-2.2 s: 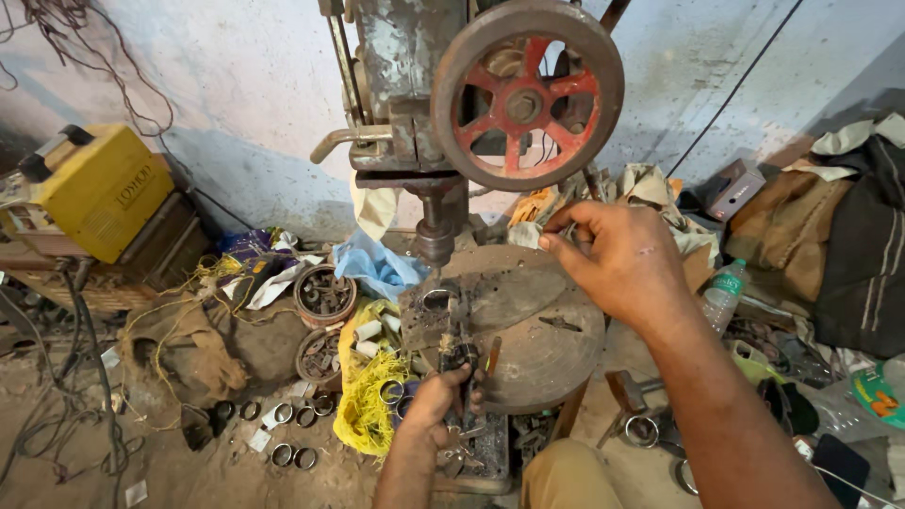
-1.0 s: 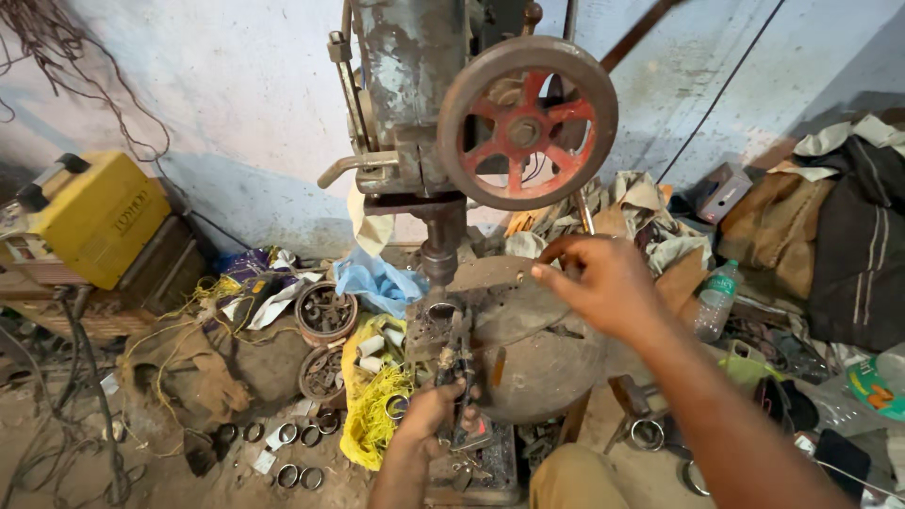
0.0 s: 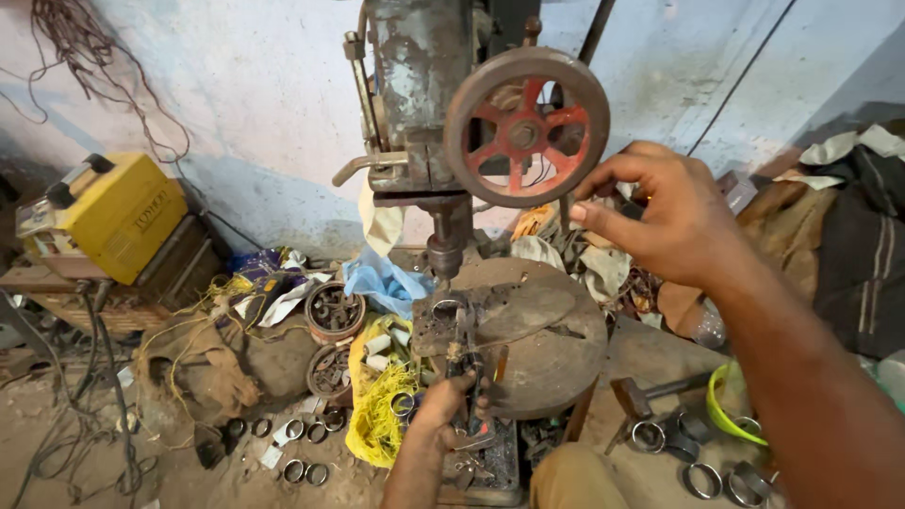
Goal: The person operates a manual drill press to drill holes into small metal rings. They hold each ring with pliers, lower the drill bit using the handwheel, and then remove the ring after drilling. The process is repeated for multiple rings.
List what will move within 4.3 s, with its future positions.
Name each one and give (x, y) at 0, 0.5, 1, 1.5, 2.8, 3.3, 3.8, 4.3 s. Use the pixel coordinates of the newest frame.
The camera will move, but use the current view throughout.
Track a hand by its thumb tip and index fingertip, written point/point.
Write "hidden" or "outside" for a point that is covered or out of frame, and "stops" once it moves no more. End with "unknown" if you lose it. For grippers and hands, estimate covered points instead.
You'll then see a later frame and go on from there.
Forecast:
pliers: (462, 361) (460, 358) (462, 361) (479, 384) (462, 474) (461, 483) (463, 489) (464, 477)
metal ring: (448, 308) (446, 313) (445, 315) (462, 320) (450, 401) (468, 411) (470, 413) (500, 393)
drill press feed lever with black knobs: (601, 191) (615, 185) (631, 102) (611, 124) hidden hidden hidden hidden
left hand: (477, 369)/(483, 372) (475, 373)/(484, 380) (475, 371)/(483, 379) (496, 395)/(500, 392) (488, 493)/(488, 490) outside/(452, 492) outside/(454, 485) outside/(459, 496)
right hand: (578, 214)/(590, 191) (665, 132)/(675, 178) outside/(719, 56) (641, 37)/(664, 98) (501, 500)/(504, 495) (482, 458)/(482, 417) (483, 450)/(481, 415) (511, 408)/(515, 387)

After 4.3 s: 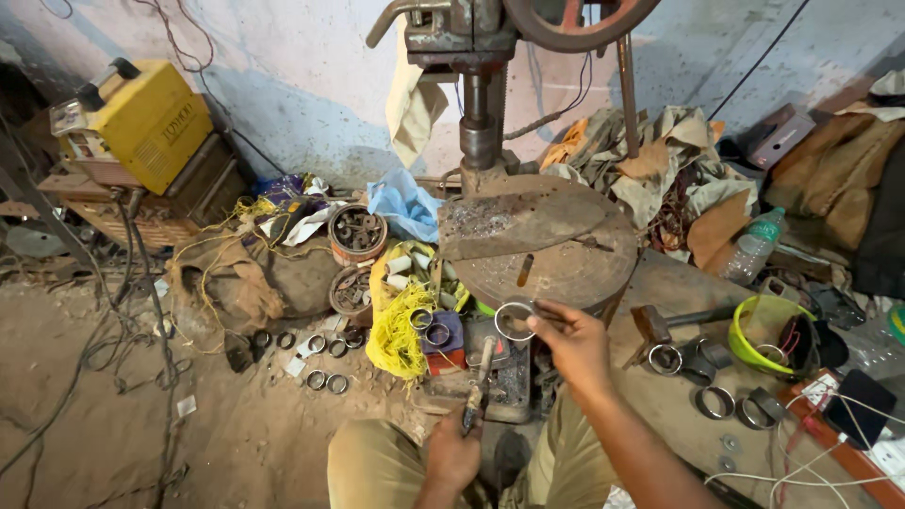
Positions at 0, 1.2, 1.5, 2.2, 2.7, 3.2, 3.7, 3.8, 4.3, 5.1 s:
pliers: (478, 389) (447, 395) (431, 405) (451, 391) (438, 401) (432, 397) (433, 397) (437, 395) (448, 394) (450, 401)
metal ring: (516, 321) (386, 318) (368, 331) (326, 365) stops
left hand: (480, 421)/(472, 405) (478, 410)/(478, 390) (451, 399)/(455, 386) (477, 414)/(474, 395) (467, 422)/(463, 405) (466, 425)/(460, 404) (467, 420)/(462, 401) (466, 417)/(464, 398) (474, 415)/(474, 399) (484, 407)/(482, 396)
right hand: (530, 322)/(535, 304) (386, 302)/(399, 273) (376, 334)/(370, 309) (499, 390)/(497, 378) (489, 392)/(490, 391) (496, 385)/(495, 399) (508, 377)/(506, 399) (510, 377)/(507, 398) (511, 376)/(509, 393) (470, 361)/(473, 375)

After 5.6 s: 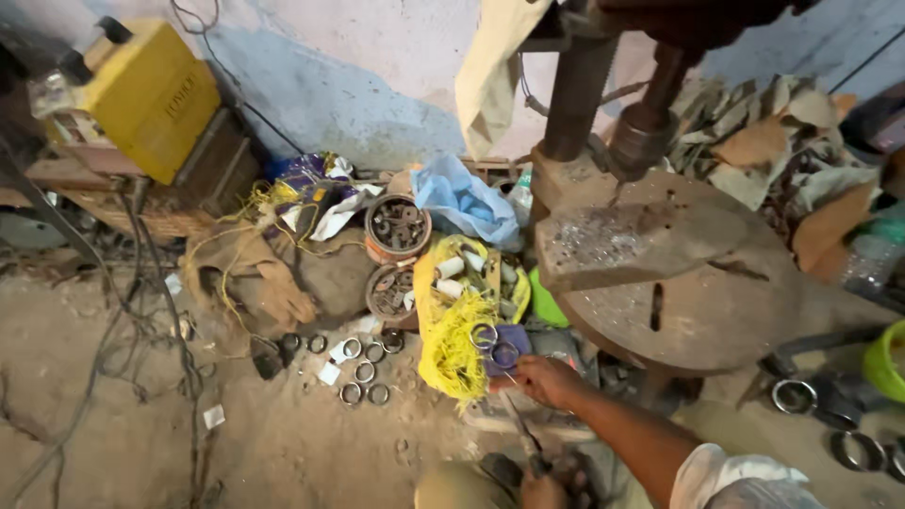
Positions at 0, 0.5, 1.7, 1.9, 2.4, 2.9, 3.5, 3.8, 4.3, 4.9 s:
pliers: (529, 441) (526, 441) (578, 426) (579, 421) (606, 414) (614, 400) (595, 394) (586, 388) stops
metal ring: (505, 355) (514, 354) (667, 327) (669, 317) (669, 308) (681, 318) (685, 319) (659, 309) (637, 299) (629, 299)
left hand: (576, 438)/(565, 423) (585, 422)/(577, 410) (599, 501)/(602, 470) (600, 498)/(603, 460) (631, 487)/(632, 453) (638, 464)/(628, 412) (619, 444)/(616, 429) (603, 436)/(609, 431) (599, 438)/(607, 423) (593, 415)/(590, 386)
right hand: (503, 380)/(496, 367) (487, 382)/(470, 367) (687, 368)/(697, 308) (691, 358)/(700, 298) (686, 349)/(688, 289) (689, 345)/(709, 257) (684, 343)/(708, 263) (683, 329)/(687, 280) (670, 321)/(667, 285) (658, 320)/(655, 286)

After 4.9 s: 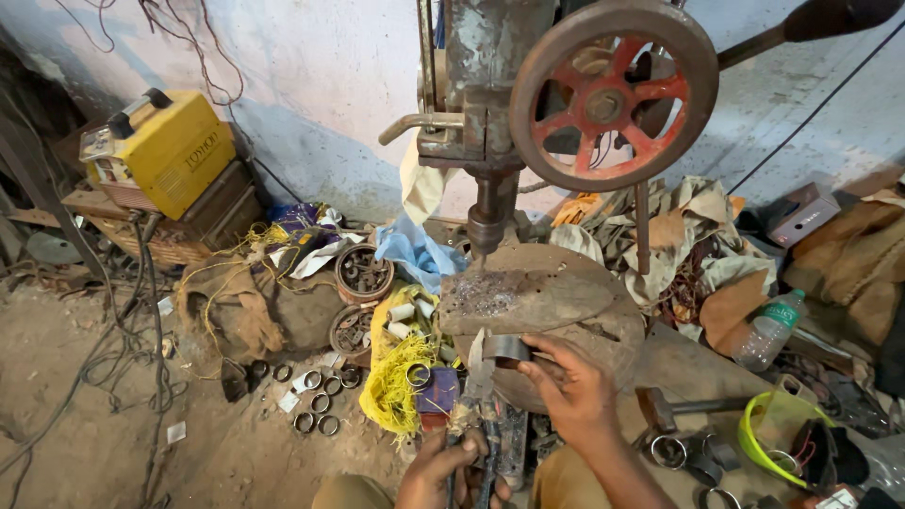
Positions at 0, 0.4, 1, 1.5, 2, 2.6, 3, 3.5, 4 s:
pliers: (474, 417) (472, 400) (456, 359) (459, 339) (460, 339) stops
metal ring: (506, 348) (501, 336) (478, 304) (478, 286) stops
drill press feed lever with black knobs: (752, 48) (752, 48) (752, 48) (752, 48) (734, 63) (744, 66) (726, 125) (737, 82) (740, 79)
left hand: (469, 445)/(479, 422) (483, 416)/(499, 412) (461, 369)/(478, 369) (462, 339)/(479, 343) (463, 339)/(481, 341) (466, 340)/(487, 342) (465, 341)/(487, 343) (464, 340)/(486, 343) (465, 342)/(479, 351)
right hand: (526, 367)/(527, 339) (519, 354)/(521, 329) (626, 303)/(627, 284) outside outside/(851, 36) outside/(850, 59) (848, 64)/(828, 142) outside/(847, 62) outside/(846, 58)

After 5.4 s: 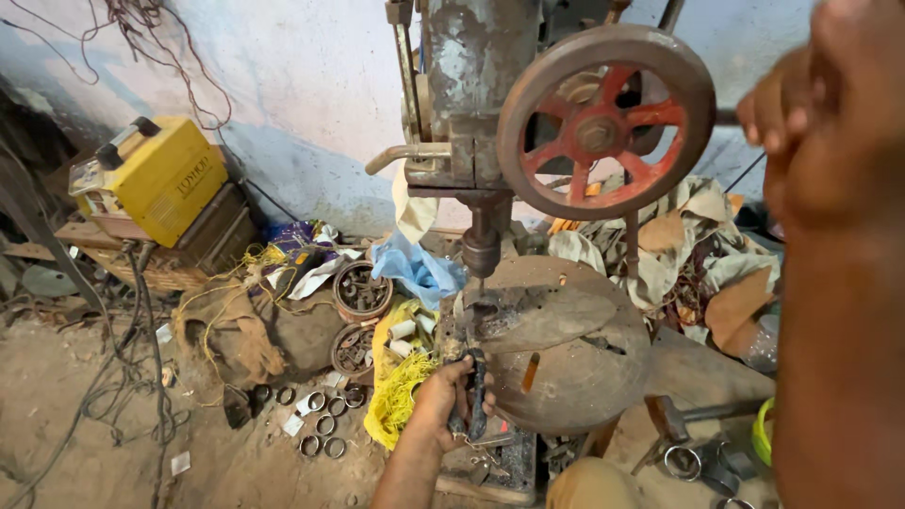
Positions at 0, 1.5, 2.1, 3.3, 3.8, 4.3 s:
drill press feed lever with black knobs: (728, 117) (729, 124) (687, 216) (696, 197) (685, 212) (685, 210)
right hand: (837, 52)/(819, 138) (831, 55)/(825, 137) (749, 290)/(719, 312) (746, 211)/(727, 257) (743, 262)/(718, 283) (745, 257)/(716, 279)

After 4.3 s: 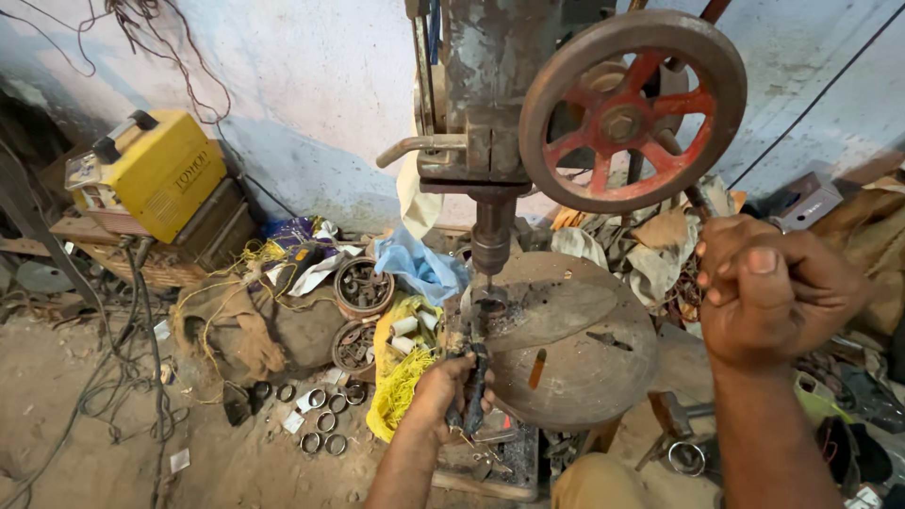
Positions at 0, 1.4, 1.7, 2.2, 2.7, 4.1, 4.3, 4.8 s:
drill press feed lever with black knobs: (700, 204) (687, 202) (684, 201) (684, 199) (683, 198) (680, 210) stops
left hand: (468, 354)/(483, 365) (463, 352)/(488, 370) (471, 358)/(490, 360) (471, 372)/(491, 358) (471, 373)/(488, 361) (469, 379)/(488, 360) stops
right hand: (764, 251)/(732, 273) (632, 267)/(634, 244) (635, 261)/(637, 235) (649, 240)/(642, 219) (663, 221)/(657, 202) (629, 254)/(632, 246) stops

